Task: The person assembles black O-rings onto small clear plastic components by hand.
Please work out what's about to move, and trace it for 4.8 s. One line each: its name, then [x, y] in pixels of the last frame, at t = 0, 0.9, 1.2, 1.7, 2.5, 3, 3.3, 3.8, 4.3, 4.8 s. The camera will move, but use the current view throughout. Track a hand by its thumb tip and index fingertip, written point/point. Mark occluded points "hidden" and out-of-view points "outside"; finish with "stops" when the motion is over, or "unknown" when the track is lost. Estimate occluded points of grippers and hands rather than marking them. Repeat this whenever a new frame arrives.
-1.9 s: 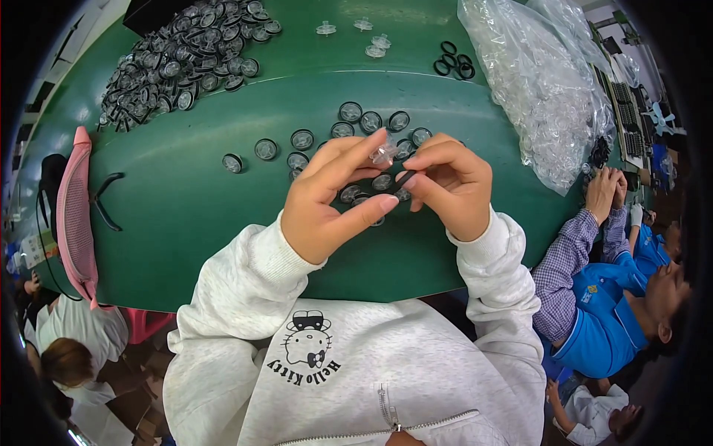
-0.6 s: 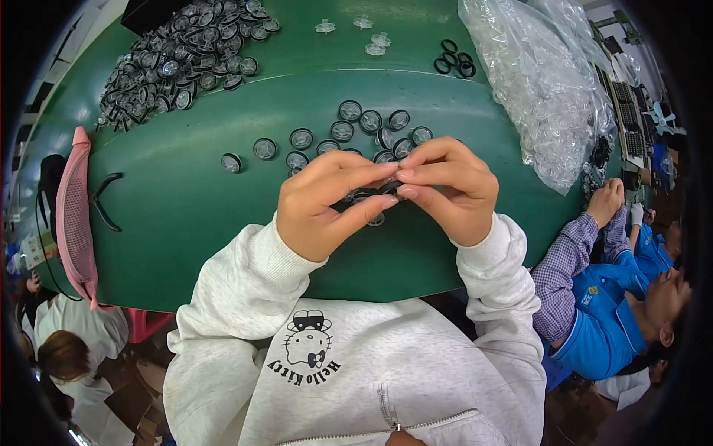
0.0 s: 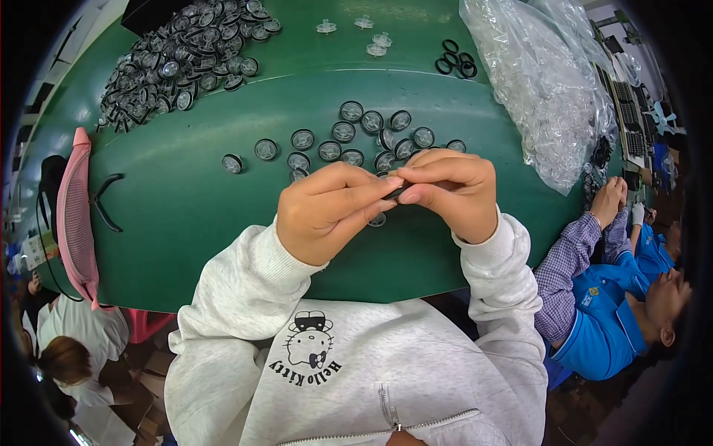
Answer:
clear plastic hub: [393, 188] [387, 186] [393, 184] [334, 113] stops
black O-ring: [396, 193] [387, 184] [391, 181] [334, 113] stops
clear plastic hub: [377, 50] [377, 50] [377, 50] [377, 50] [373, 77] [367, 156] [365, 160] [371, 152] [381, 158] [381, 187]
black O-ring: hidden hidden hidden hidden hidden hidden [424, 137] [390, 168] [379, 169] [381, 183]
left hand: [380, 204]/[398, 184] [379, 201]/[389, 173] [369, 190]/[377, 169] [316, 95]/[321, 86] [365, 96]/[374, 75] [366, 178]/[368, 146] [365, 186]/[364, 149] [368, 189]/[370, 142] [362, 188]/[376, 159] [362, 200]/[373, 178]
right hand: [402, 201]/[400, 175] [391, 196]/[393, 177] [401, 177]/[405, 152] [428, 90]/[435, 74] [432, 81]/[433, 75] [438, 78]/[442, 75] [426, 139]/[433, 117] [395, 179]/[402, 152] [387, 178]/[391, 160] [390, 199]/[391, 174]

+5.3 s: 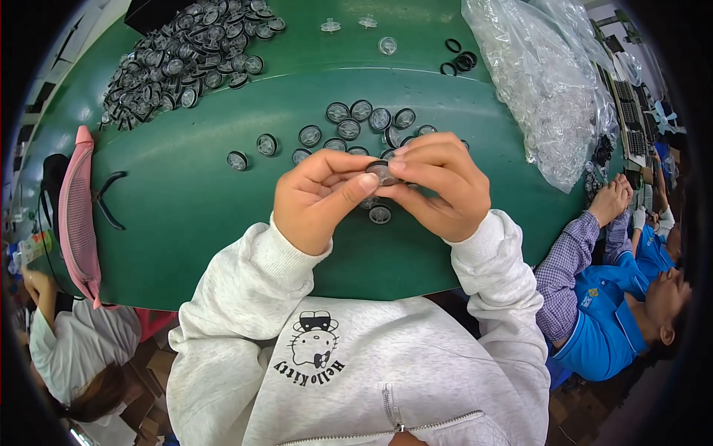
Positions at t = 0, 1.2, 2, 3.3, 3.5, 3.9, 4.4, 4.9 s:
clear plastic hub: [382, 174] [428, 109] stops
black O-ring: [381, 171] [428, 109] stops
clear plastic hub: [388, 46] [386, 44] [362, 145] [371, 152] [379, 159] [385, 167] [393, 183] [380, 185]
black O-ring: hidden [461, 60] [467, 95] [418, 150] [387, 165] [387, 174] [395, 187] [380, 181]
left hand: [369, 185]/[369, 161] [382, 47]/[385, 34] [347, 149]/[359, 123] [372, 186]/[370, 138] [377, 187]/[377, 144] [374, 192]/[388, 159] [370, 198]/[391, 177] [368, 190]/[383, 171]
right hand: [386, 183]/[391, 171] [462, 63]/[466, 64] [467, 100]/[469, 96] [406, 166]/[416, 159] [393, 173]/[397, 172] [394, 182]/[397, 163] [399, 197]/[400, 171] [389, 196]/[391, 178]

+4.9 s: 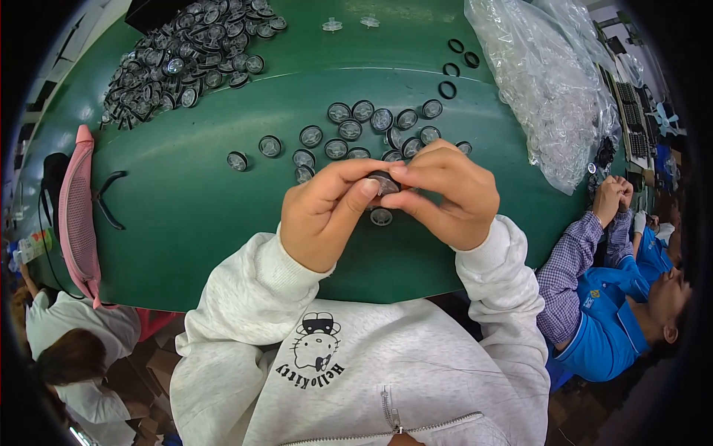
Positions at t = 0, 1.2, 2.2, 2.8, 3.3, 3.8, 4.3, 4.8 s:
clear plastic hub: [382, 185] hidden hidden [309, 119] stops
black O-ring: [382, 182] hidden hidden [309, 119] stops
clear plastic hub: [332, 25] [332, 25] [392, 114] [400, 148] [394, 177] [399, 199] [388, 190] [386, 189]
black O-ring: [447, 89] [447, 89] [456, 147] [398, 160] [392, 184] [397, 203] [386, 188] [385, 184]
left hand: [370, 190]/[385, 171] [323, 107]/[323, 101] [370, 124]/[373, 94] [387, 190]/[389, 145] [379, 198]/[390, 174] [385, 217]/[401, 199] [377, 199]/[389, 179] [372, 196]/[381, 171]
right hand: [391, 197]/[393, 178] [450, 112]/[454, 99] [469, 152]/[462, 132] [402, 178]/[401, 170] [397, 190]/[396, 172] [407, 210]/[411, 192] [395, 202]/[401, 189] [391, 203]/[399, 184]

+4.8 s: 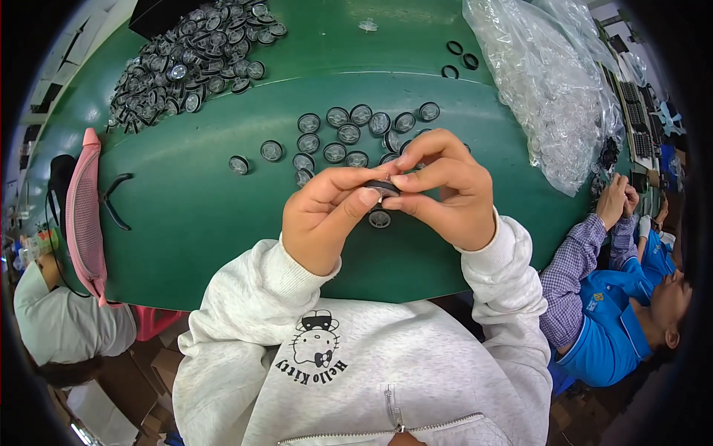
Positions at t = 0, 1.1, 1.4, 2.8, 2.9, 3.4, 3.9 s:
clear plastic hub: [381, 192] [399, 192] [412, 188] hidden hidden [457, 123] [457, 123]
black O-ring: [381, 187] [397, 190] [411, 186] hidden hidden [457, 123] [457, 123]
clear plastic hub: [368, 26] [368, 26] [368, 26] [419, 56] [408, 113] [388, 158] [399, 171]
black O-ring: [450, 71] [450, 71] [450, 71] [484, 128] [477, 146] [423, 178] [402, 180]
left hand: [369, 199]/[377, 175] [382, 210]/[392, 180] [397, 200]/[410, 178] [407, 66]/[404, 38] [404, 132]/[407, 94] [385, 195]/[387, 146] [388, 195]/[403, 163]
right hand: [388, 205]/[395, 187] [430, 156]/[437, 114] [442, 103]/[447, 84] [475, 135]/[492, 115] [467, 155]/[486, 134] [420, 185]/[428, 166] [405, 189]/[414, 172]

